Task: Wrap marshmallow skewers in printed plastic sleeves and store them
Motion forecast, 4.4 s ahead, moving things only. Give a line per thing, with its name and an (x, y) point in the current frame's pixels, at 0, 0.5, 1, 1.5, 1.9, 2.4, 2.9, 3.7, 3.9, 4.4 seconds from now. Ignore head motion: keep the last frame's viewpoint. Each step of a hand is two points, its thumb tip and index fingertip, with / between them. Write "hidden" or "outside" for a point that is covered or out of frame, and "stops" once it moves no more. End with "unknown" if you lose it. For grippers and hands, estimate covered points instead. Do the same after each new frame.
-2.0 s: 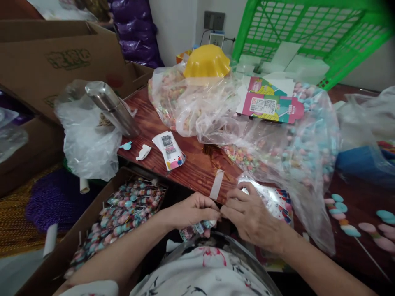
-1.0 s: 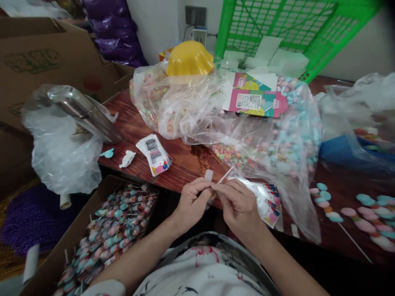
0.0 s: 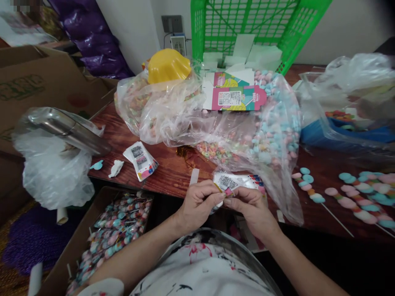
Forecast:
wrapped marshmallow skewer: (217, 203) (211, 233) (222, 231) (218, 251) (228, 228) (232, 169) (223, 201) hidden hidden hidden
gold twist tie: (220, 190) (231, 214) (242, 216) hidden hidden hidden (229, 185) hidden hidden hidden
left hand: (226, 195)/(228, 206) (233, 234)/(233, 233) (245, 234)/(245, 232) (249, 260)/(245, 263) (248, 247)/(246, 230) (230, 177)/(234, 175) (231, 203)/(236, 183) (145, 232)/(151, 228) (224, 212)/(226, 212) (237, 190)/(247, 190)
right hand: (224, 202)/(223, 201) (247, 224)/(233, 226) (267, 226)/(249, 223) (251, 262)/(243, 265) (249, 233)/(240, 238) (236, 188)/(229, 196) (233, 191)/(234, 199) (230, 209)/(228, 218) (232, 225)/(224, 228) outside/(390, 239)

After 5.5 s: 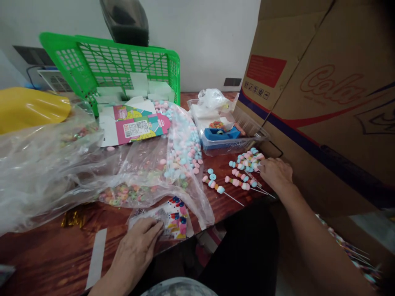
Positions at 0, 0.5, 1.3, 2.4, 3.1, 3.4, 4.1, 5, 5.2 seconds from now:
pastel marshmallow skewer: hidden hidden hidden hidden hidden (227, 171) (184, 217) (187, 230) (184, 234)
printed plastic sleeve: (165, 224) (165, 224) (163, 227) (164, 226) (161, 227) (159, 233) (158, 238) (162, 240) (161, 242)
left hand: (158, 231)/(165, 226) (154, 225)/(158, 227) (155, 225)/(158, 227) (155, 224)/(157, 227) (152, 225)/(157, 227) (146, 226)/(146, 230) (147, 234)/(151, 237) (156, 238)/(160, 236) (157, 240)/(161, 238)
right hand: (261, 165)/(261, 168) (265, 168)/(263, 170) (238, 173)/(237, 174) (228, 169)/(230, 171) unknown

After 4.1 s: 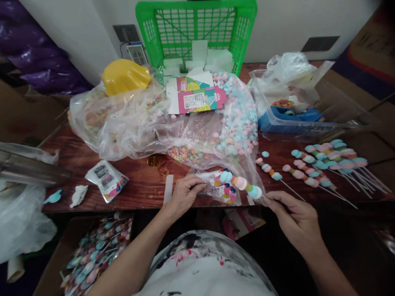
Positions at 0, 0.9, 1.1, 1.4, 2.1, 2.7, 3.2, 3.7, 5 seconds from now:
pastel marshmallow skewer: (239, 183) (239, 195) (237, 196) (234, 196) (231, 200) (219, 200) (213, 203) (217, 205) (191, 190)
printed plastic sleeve: (217, 190) (219, 194) (218, 194) (218, 192) (228, 202) (218, 201) (214, 202) (218, 205) (192, 189)
left hand: (205, 185)/(207, 189) (211, 191)/(214, 190) (213, 192)/(215, 192) (220, 200)/(222, 184) (243, 232)/(241, 177) (228, 217)/(224, 207) (232, 232)/(220, 214) (229, 212)/(219, 211) (192, 172)/(198, 177)
right hand: (267, 202)/(263, 201) (274, 210)/(267, 209) (269, 208)/(262, 208) (270, 204)/(261, 201) (251, 198)/(240, 203) (240, 194)/(233, 203) (229, 195)/(230, 202) (239, 206)/(229, 210) (209, 188)/(209, 171)

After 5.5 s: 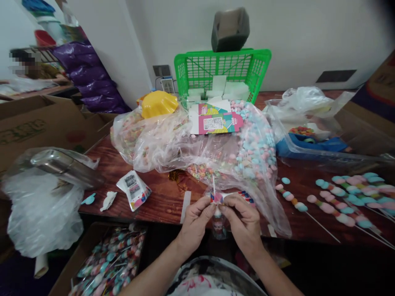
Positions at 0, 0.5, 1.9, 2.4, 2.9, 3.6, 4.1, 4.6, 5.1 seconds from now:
pastel marshmallow skewer: (218, 220) (223, 220) (190, 248) (164, 243) (149, 246) (162, 240) (151, 243) (149, 244) (154, 236)
printed plastic sleeve: (218, 218) (222, 217) (190, 248) (164, 243) (149, 246) (162, 240) (151, 243) (149, 244) (154, 236)
gold twist tie: hidden hidden hidden hidden hidden hidden hidden (184, 195) (182, 187)
left hand: (216, 206)/(223, 203) (224, 208)/(234, 206) (210, 228)/(212, 236) (178, 225)/(181, 233) (155, 218)/(157, 222) (166, 217)/(168, 222) (156, 218)/(157, 223) (154, 217)/(156, 222) (156, 211)/(157, 214)
right hand: (223, 206)/(222, 210) (228, 207)/(223, 206) (225, 224)/(209, 225) (190, 204)/(188, 208) (187, 186)/(187, 189) (193, 183)/(190, 186) (185, 194)/(184, 197) (189, 188)/(188, 191) (184, 192)/(183, 194)

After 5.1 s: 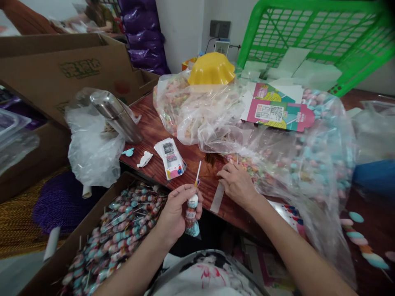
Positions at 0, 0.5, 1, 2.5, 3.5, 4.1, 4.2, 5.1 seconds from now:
pastel marshmallow skewer: (192, 215) (195, 212) (236, 211) (257, 239) (287, 226) hidden hidden hidden
printed plastic sleeve: (192, 215) (195, 212) (236, 211) (257, 239) (287, 226) hidden hidden hidden
gold twist tie: (223, 173) (225, 163) (237, 187) hidden (302, 214) hidden hidden hidden
left hand: (198, 190)/(196, 192) (206, 188)/(204, 192) (249, 194)/(248, 192) (289, 276)/(281, 258) (308, 224)/(304, 196) unknown
right hand: (221, 178)/(217, 179) (235, 175)/(229, 176) (257, 197)/(241, 184) (297, 272)/(284, 268) (316, 228)/(301, 230) (235, 246)/(235, 250) (263, 243)/(259, 246) outside

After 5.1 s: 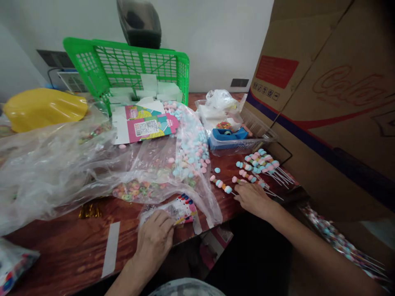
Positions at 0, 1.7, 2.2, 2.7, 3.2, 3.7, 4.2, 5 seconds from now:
pastel marshmallow skewer: (250, 177) (252, 178) (227, 197) (191, 218) (189, 226) (176, 235) (175, 245) (167, 249)
printed plastic sleeve: (174, 215) (172, 223) (176, 223) (177, 226) (178, 228) (170, 234) (174, 243) (175, 240)
left hand: (170, 222)/(176, 227) (160, 225)/(165, 221) (159, 223)/(161, 226) (161, 225)/(163, 229) (165, 229)/(168, 231) (176, 257)/(172, 236) (189, 276)/(172, 254) (178, 271)/(176, 262)
right hand: (237, 194)/(237, 194) (267, 186)/(266, 190) (254, 208)/(248, 201) (220, 224)/(212, 224) (219, 225)/(208, 227) (209, 229)/(197, 232) (195, 238)/(189, 248) (194, 226)/(190, 238)

